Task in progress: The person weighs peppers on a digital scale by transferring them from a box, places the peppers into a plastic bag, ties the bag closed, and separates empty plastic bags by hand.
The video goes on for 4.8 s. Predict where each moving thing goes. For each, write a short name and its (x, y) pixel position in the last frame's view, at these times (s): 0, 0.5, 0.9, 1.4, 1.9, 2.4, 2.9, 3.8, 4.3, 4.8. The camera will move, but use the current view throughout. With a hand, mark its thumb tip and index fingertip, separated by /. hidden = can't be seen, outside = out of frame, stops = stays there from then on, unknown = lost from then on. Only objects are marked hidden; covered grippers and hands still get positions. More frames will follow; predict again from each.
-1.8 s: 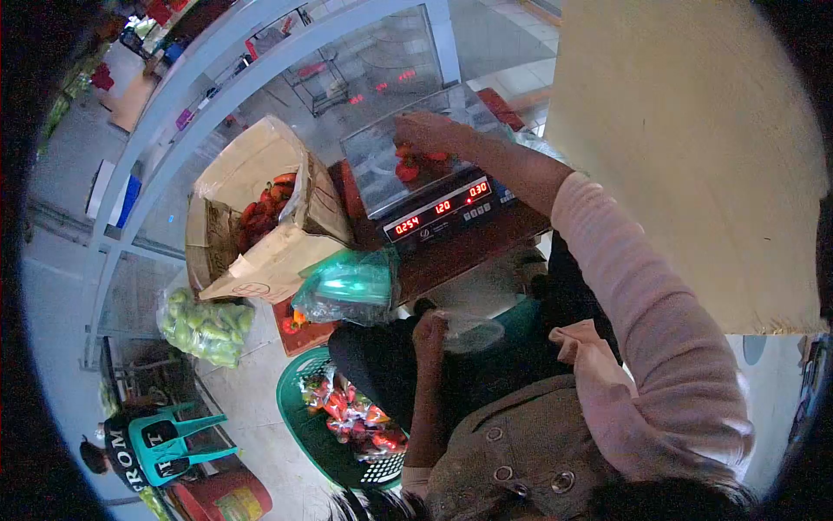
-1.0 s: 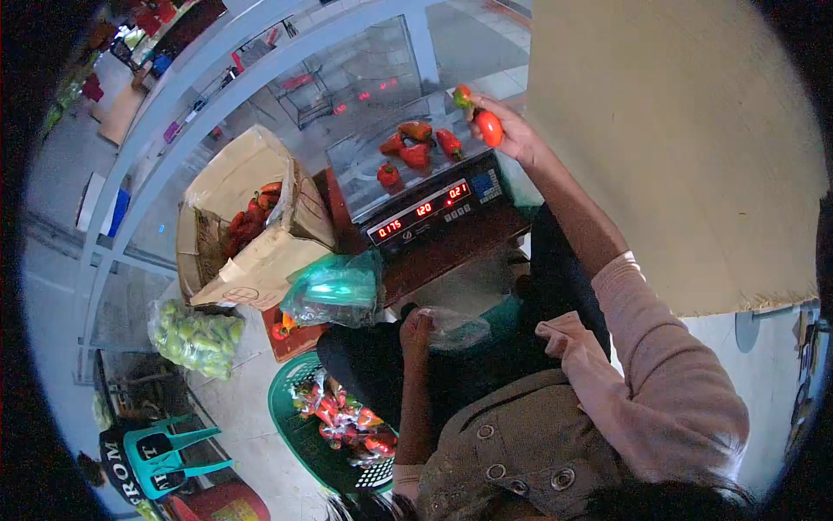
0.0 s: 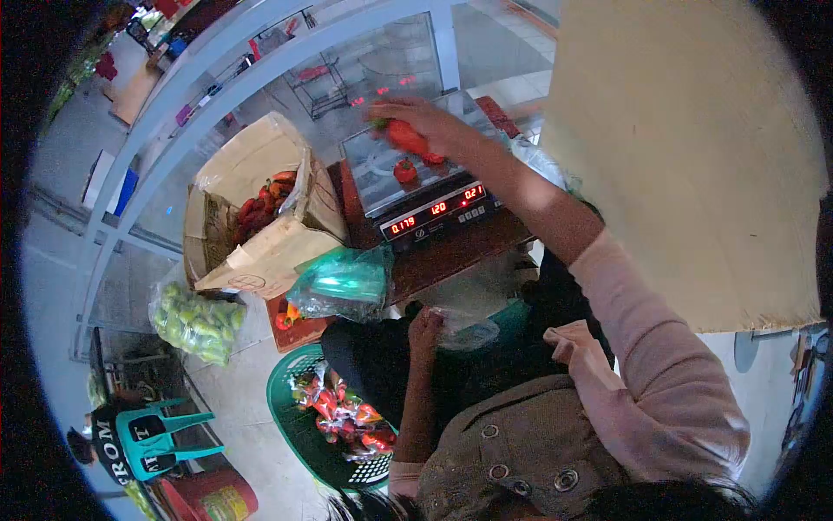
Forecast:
clear plastic bag: (466, 331) (455, 330) (467, 328) (468, 329) (467, 313) (459, 272) (453, 259) stops
smooth red pepper: (406, 135) (267, 200) (294, 159) hidden hidden hidden hidden hidden hidden hidden
orange-green pepper: (380, 124) hidden hidden hidden hidden (249, 181) stops
round red pepper: (405, 171) (405, 171) (405, 171) (402, 172) (347, 140) (241, 169) (251, 189) stops
left hand: (436, 311)/(440, 316) (434, 308)/(440, 313) (437, 310)/(442, 315) (438, 312)/(443, 316) (444, 301)/(445, 299) (450, 251)/(452, 244) (441, 236)/(450, 240) (435, 242)/(448, 247) (439, 245)/(449, 248) (435, 246)/(442, 244)
right hand: (380, 133)/(370, 118) (243, 191)/(255, 173) (272, 153)/(270, 147) (410, 172)/(405, 157) (353, 153)/(352, 132) (240, 184)/(246, 168) (265, 182)/(260, 178) (278, 222)/(282, 220) (286, 268)/(283, 270) (269, 218)/(261, 219)

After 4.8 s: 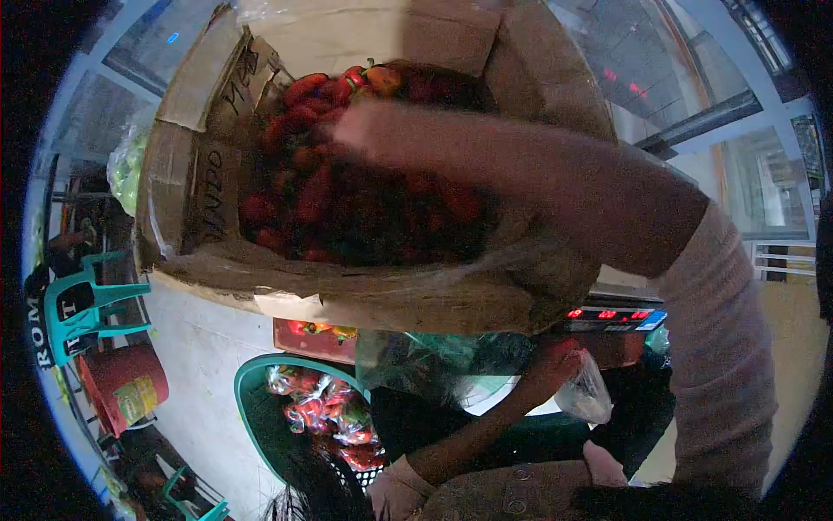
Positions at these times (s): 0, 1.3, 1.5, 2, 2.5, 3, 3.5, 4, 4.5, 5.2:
clear plastic bag: (584, 387) (583, 388) (583, 388) (583, 387) (583, 388) (581, 384) (581, 386) (560, 407) (538, 426) (524, 412)
short orange-red pepper: hidden hidden hidden hidden hidden hidden (397, 124) (669, 271) (637, 272) (637, 272)
left hand: (579, 360)/(582, 354) (581, 361)/(581, 359) (580, 359)/(581, 356) (580, 361)/(580, 356) (580, 361)/(578, 360) (578, 358)/(579, 354) (583, 357)/(582, 352) (565, 380)/(563, 378) (530, 416)/(524, 408) (523, 395)/(512, 393)
right hand: (358, 154)/(338, 143) (401, 144)/(394, 137) (407, 137)/(398, 126) (403, 240)/(388, 226) (402, 162)/(392, 151) (415, 177)/(410, 165) (395, 120)/(400, 106) (676, 267)/(677, 244) (678, 285)/(683, 273) (614, 411)/(597, 408)

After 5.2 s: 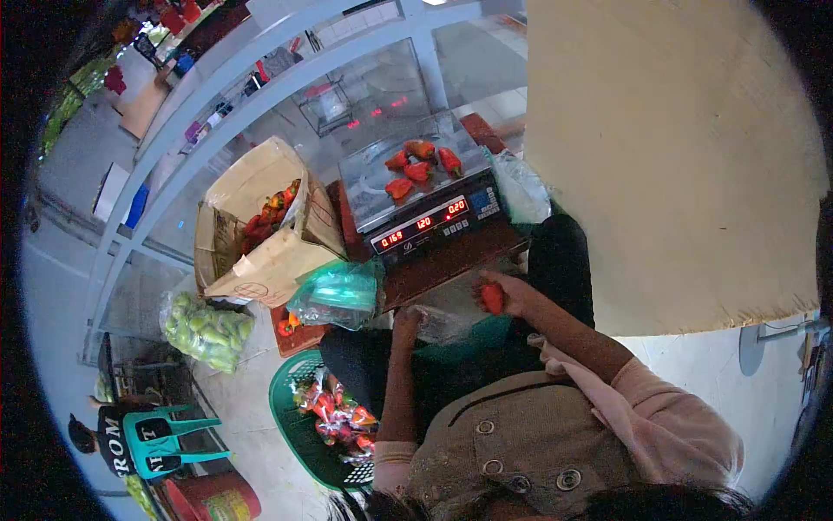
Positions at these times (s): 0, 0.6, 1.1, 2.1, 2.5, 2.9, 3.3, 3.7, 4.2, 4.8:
clear plastic bag: (440, 326) (444, 324) (444, 323) (446, 314) (441, 311) (423, 300) (416, 296) (413, 283) (412, 275) (410, 299)
long orange pepper: (420, 150) (420, 150) (420, 150) (411, 150) (420, 143) (447, 238) (441, 330) (444, 300) (416, 269) (411, 295)
long red pepper: (449, 162) (449, 162) (442, 160) hidden hidden (439, 215) (425, 311) (439, 281) (413, 249) hidden
red pepper: (492, 297) (271, 209) hidden hidden hidden hidden hidden hidden hidden hidden
left hand: (416, 307)/(420, 315) (421, 311)/(419, 308) (422, 307)/(423, 312) (423, 300)/(427, 306) (415, 304)/(412, 303) (391, 300)/(394, 296) (390, 297)/(394, 295) (414, 306)/(410, 295) (430, 313)/(423, 312) (407, 313)/(406, 313)
right hand: (480, 272)/(471, 282) (285, 179)/(287, 160) (439, 157)/(453, 155) (404, 147)/(411, 140) (414, 143)/(420, 134) (464, 244)/(436, 211) (464, 333)/(421, 296) (447, 300)/(424, 274) (429, 289)/(423, 265) (418, 330)/(401, 308)

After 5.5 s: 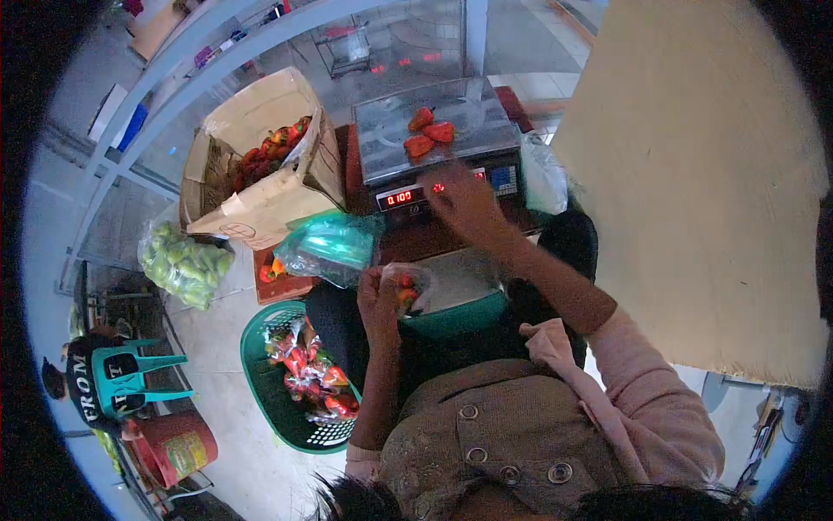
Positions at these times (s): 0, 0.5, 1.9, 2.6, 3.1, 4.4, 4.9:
clear plastic bag: (407, 288) (395, 281) (428, 282) (425, 284) (423, 288) (383, 300) (379, 305)
small dark red pepper: (420, 120) (420, 120) (420, 120) (420, 120) (420, 120) (418, 123) (395, 218)
plump red pepper: (440, 132) (445, 129) (459, 285) hidden hidden hidden hidden
short orange-red pepper: (418, 146) (418, 146) (439, 293) hidden hidden hidden hidden
left hand: (391, 270)/(393, 273) (375, 268)/(376, 265) (417, 264)/(416, 265) (429, 281)/(423, 275) (449, 291)/(443, 288) (352, 278)/(354, 281) (350, 278)/(355, 281)
right hand: (431, 200)/(427, 180) (442, 138)/(450, 122) (449, 299)/(432, 280) (419, 298)/(409, 282) (432, 308)/(419, 293) (417, 134)/(413, 125) (403, 235)/(397, 205)

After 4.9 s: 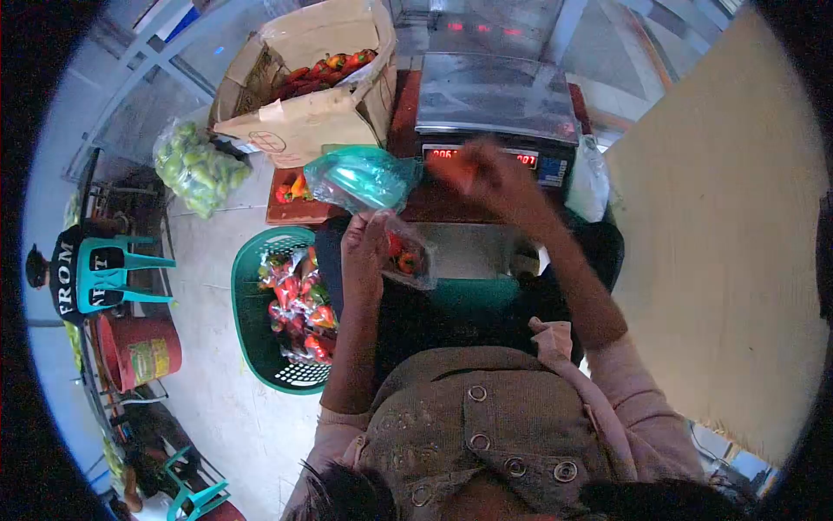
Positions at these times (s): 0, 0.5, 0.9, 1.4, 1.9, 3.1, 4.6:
clear plastic bag: (405, 254) (407, 249) (394, 220) (437, 219) (432, 188) (445, 216) (496, 208)
left hand: (382, 217)/(386, 222) (438, 236)/(432, 239) (349, 201)/(354, 198) (387, 148)/(393, 152) (444, 221)/(420, 168) (377, 155)/(381, 150) (475, 207)/(482, 206)
right hand: (458, 187)/(460, 155) (414, 255)/(401, 248) (441, 220)/(433, 201) (455, 180)/(455, 154) (417, 166)/(400, 140) (482, 203)/(484, 185) (464, 212)/(459, 193)

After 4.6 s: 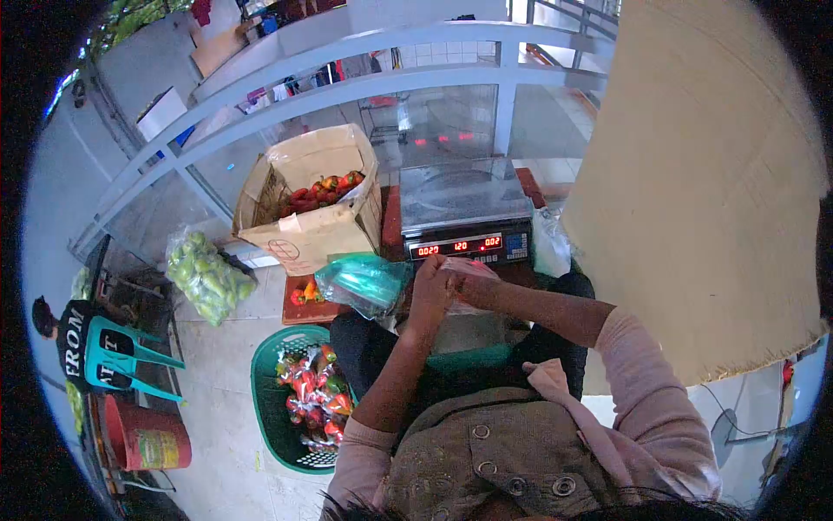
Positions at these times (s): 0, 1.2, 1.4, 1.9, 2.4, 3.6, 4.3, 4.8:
clear plastic bag: (469, 276) (460, 301) (455, 305) (457, 308) (430, 325) (459, 293) (462, 298) (453, 309)
left hand: (451, 275)/(456, 273) (463, 294)/(461, 293) (434, 283)/(437, 282) (463, 311)/(458, 286) (482, 336)/(476, 314) (461, 296)/(453, 296) (453, 279)/(451, 269) (448, 310)/(447, 299)
right hand: (447, 287)/(441, 274) (439, 316)/(431, 304) (446, 324)/(428, 304) (456, 306)/(448, 282) (432, 346)/(434, 321) (453, 200)/(446, 225) (450, 269)/(441, 251) (472, 309)/(475, 302)

